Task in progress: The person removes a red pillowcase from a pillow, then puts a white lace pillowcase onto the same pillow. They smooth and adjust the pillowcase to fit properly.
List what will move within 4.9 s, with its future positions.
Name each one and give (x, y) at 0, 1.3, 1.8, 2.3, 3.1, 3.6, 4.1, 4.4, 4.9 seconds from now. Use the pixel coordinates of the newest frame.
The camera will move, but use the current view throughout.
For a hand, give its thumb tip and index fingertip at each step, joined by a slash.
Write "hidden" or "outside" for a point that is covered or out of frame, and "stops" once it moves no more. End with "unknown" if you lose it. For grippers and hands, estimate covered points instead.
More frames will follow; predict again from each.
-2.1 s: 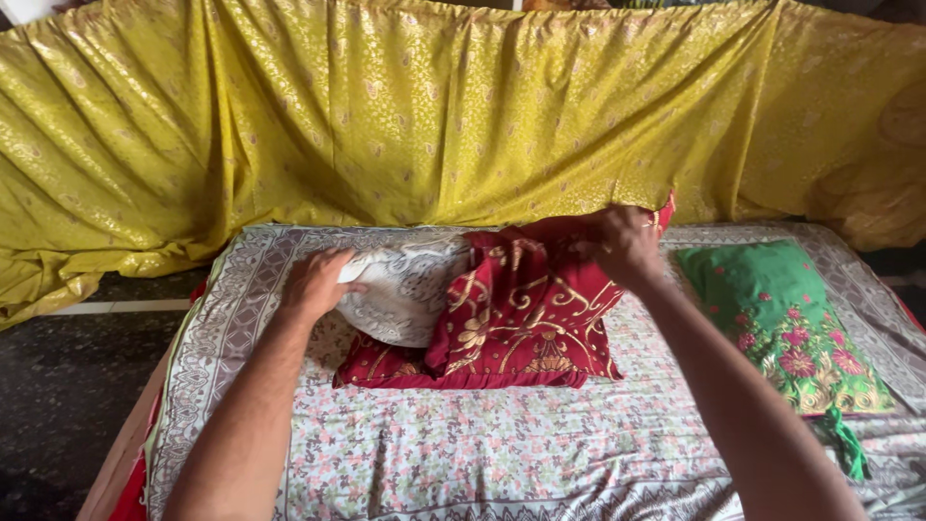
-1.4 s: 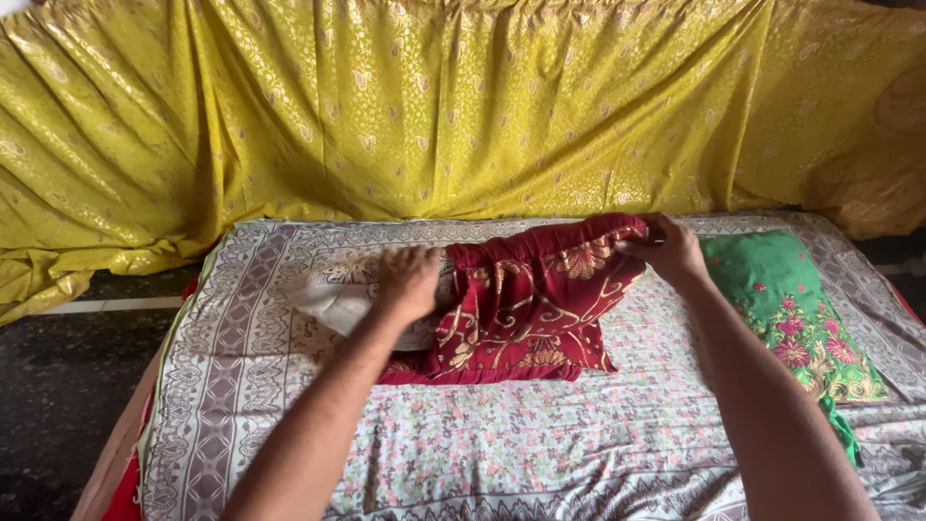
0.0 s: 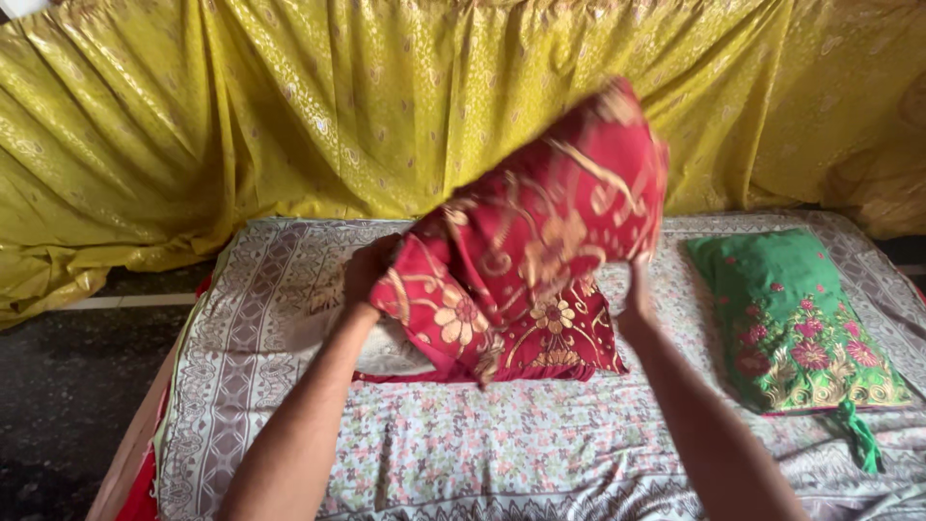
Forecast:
red and gold floral pillowcase: (528, 232) (445, 252) (449, 257) (477, 258) (541, 276) (539, 283) (542, 286) (548, 287) (554, 283)
white lace-patterned pillow: (369, 330) (358, 349) (327, 327) (348, 309) (381, 303) (383, 307) (384, 304) (393, 297) (408, 287)
left hand: (409, 258)/(406, 243) (448, 356)/(440, 317) (389, 337)/(400, 303) (380, 303)/(391, 284) (405, 276)/(372, 199) (397, 319)/(366, 223) (401, 312)/(373, 215) (388, 315)/(359, 227) (387, 303)/(382, 224)
right hand: (648, 249)/(631, 257) (457, 317)/(455, 304) (482, 309)/(487, 261) (542, 260)/(490, 246) (490, 251)/(495, 229) (490, 255)/(488, 232) (505, 239)/(512, 243) (592, 234)/(596, 241) (584, 235)/(586, 220)

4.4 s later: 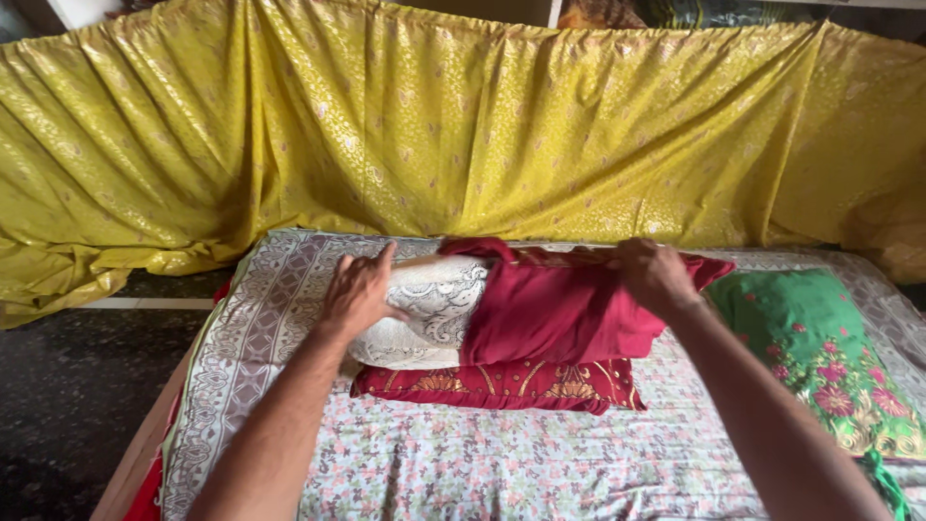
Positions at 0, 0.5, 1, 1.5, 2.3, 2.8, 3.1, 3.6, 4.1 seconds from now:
red and gold floral pillowcase: (569, 305) (575, 302) (563, 285) (542, 253) (480, 255) (482, 255) stops
white lace-patterned pillow: (417, 311) (431, 301) (422, 307) (437, 332) (438, 367) (436, 367) (432, 370) (429, 377) (428, 378)
left hand: (411, 328)/(385, 241) (410, 316)/(407, 239) (411, 314)/(384, 272) (420, 294)/(398, 284) (493, 394)/(466, 299) (490, 415)/(463, 325) (479, 423)/(459, 332) (473, 431)/(457, 342) (473, 429)/(460, 343)
right hand: (614, 255)/(618, 262) (606, 256)/(608, 241) (635, 278)/(700, 242) (565, 304)/(557, 317) (545, 299)/(533, 315) (533, 301)/(530, 303) (546, 294)/(542, 298) (546, 289)/(543, 293) (535, 302)/(535, 303)

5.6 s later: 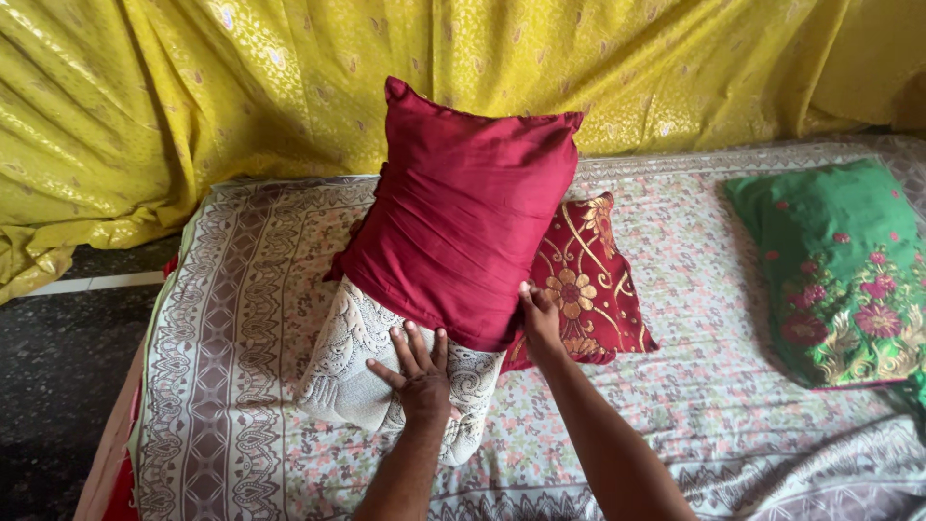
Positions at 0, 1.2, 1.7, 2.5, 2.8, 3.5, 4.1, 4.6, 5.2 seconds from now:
red and gold floral pillowcase: (463, 224) (465, 216) (467, 193) (511, 21) outside (528, 178) (537, 74) (448, 153) (501, 83)
white lace-patterned pillow: (402, 369) (409, 368) (419, 376) (470, 315) (527, 334) (534, 384) (457, 385) (448, 361) (449, 323)
left hand: (459, 415)/(438, 326) (455, 422)/(442, 336) (484, 421)/(439, 343) outside outside outside outside (201, 56)/(237, 72) outside
right hand: (526, 288)/(516, 293) (582, 162)/(567, 190) (578, 122)/(567, 113) outside outside (692, 101)/outside outside (673, 63)/outside outside

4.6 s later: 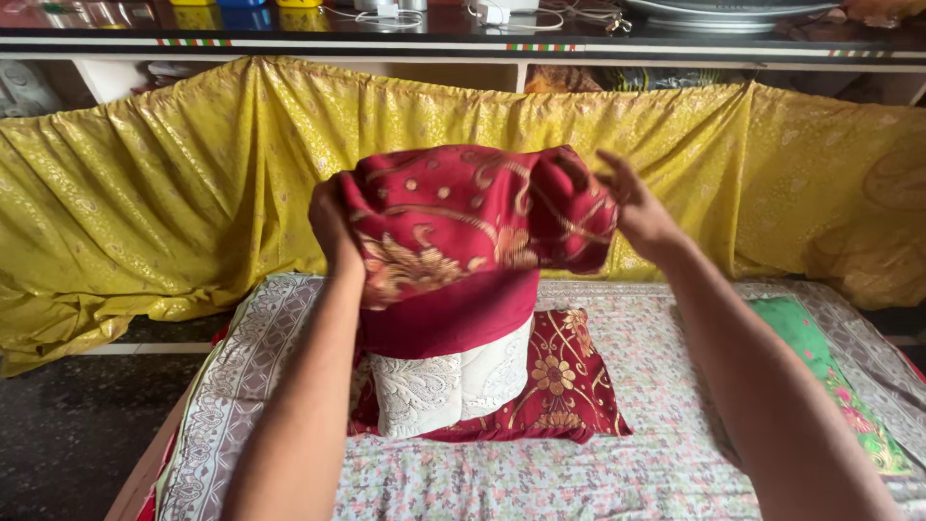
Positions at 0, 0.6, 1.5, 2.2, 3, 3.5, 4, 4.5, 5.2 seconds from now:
red and gold floral pillowcase: (463, 246) (500, 205) (549, 287) (528, 291) (578, 288) (613, 239) (617, 329) (585, 391) (579, 372)
white lace-patterned pillow: (451, 384) (460, 346) (600, 408) (468, 412) (449, 385) (447, 275) (458, 336) (453, 377) (445, 355)
left hand: (341, 176)/(352, 186) (423, 67)/(417, 72) (434, 253)/(435, 245) (541, 150)/(548, 118) (458, 384)/(445, 313) (427, 282)/(442, 258) (455, 374)/(461, 364) (461, 454)/(468, 432) (505, 415)/(488, 394)
right hand: (586, 202)/(598, 159) (639, 140)/(630, 131) (627, 142)/(625, 145) (531, 193)/(541, 187) (615, 216)/(616, 203) (675, 215)/(674, 202) (706, 295)/(694, 289) (663, 347)/(660, 343) (592, 270)/(602, 272)

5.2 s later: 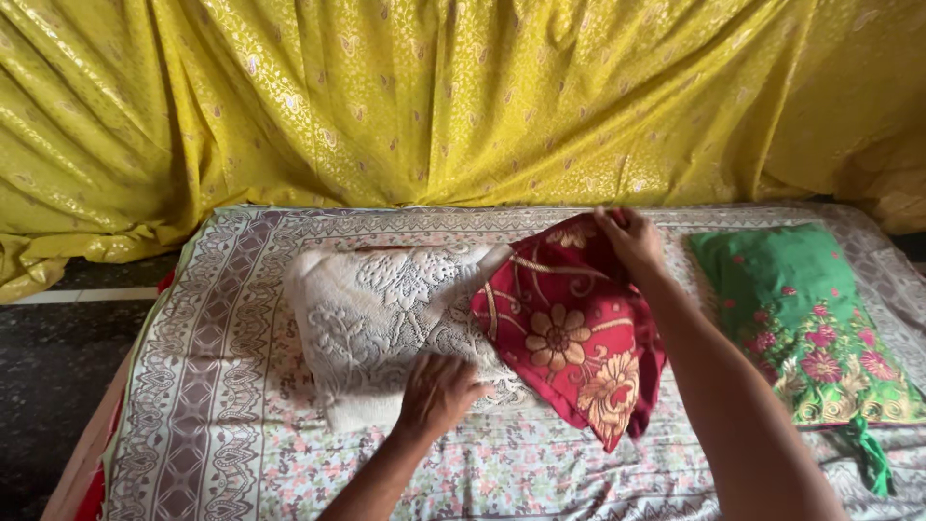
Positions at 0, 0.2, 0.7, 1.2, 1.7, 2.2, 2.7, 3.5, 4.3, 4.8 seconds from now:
red and gold floral pillowcase: (576, 330) (603, 317) (652, 230) (488, 307) (497, 299) (589, 129) (674, 162) (895, 220) (755, 330) (755, 330)
white lace-patterned pillow: (420, 333) (438, 342) (446, 319) (479, 323) (479, 323) (479, 323) (479, 323) (479, 323) (479, 323) (465, 300)
left hand: (491, 390)/(472, 366) (482, 384)/(472, 313) (473, 319)/(452, 255) (448, 311)/(408, 269) (405, 323)/(400, 292) (473, 45)/outside (588, 19)/(595, 34) (796, 131)/(807, 123) (468, 302)/(472, 279) (364, 306)/(296, 269)
right hand: (599, 217)/(610, 218) (683, 201)/(688, 194) (678, 70)/(681, 63) (477, 390)/(491, 325) (538, 334)/(531, 328) (814, 4)/(785, 37) (923, 111)/outside outside (653, 355)/(664, 337) (596, 317)/(608, 308)

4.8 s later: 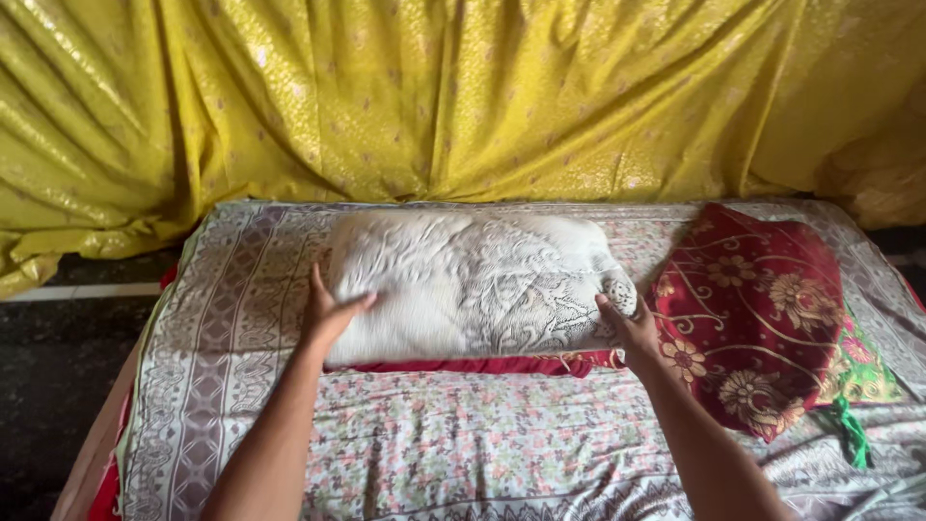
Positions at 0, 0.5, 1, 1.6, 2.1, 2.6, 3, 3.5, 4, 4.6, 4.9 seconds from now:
white lace-patterned pillow: (475, 287) (472, 263) (468, 276) (467, 307) stops
red and gold floral pillow: (485, 363) (485, 363) (471, 359) (464, 398) (464, 398) (464, 398) (464, 398) hidden hidden hidden hidden
left hand: (375, 295)/(307, 260) (440, 363)/(444, 382) (472, 344)/(475, 359) (468, 373)/(463, 365) (456, 320)/(435, 269) (457, 344)/(430, 292) (488, 325)/(472, 278) (487, 316)/(472, 272) stops
right hand: (603, 301)/(614, 293) (524, 265)/(554, 248) (494, 332)/(489, 267) (493, 378)/(485, 318) (537, 369)/(557, 309) (520, 304)/(539, 278) (489, 328)/(502, 287) (576, 282)/(589, 263) (560, 244)/(567, 230) (569, 323)/(586, 295) (581, 318)/(587, 294)

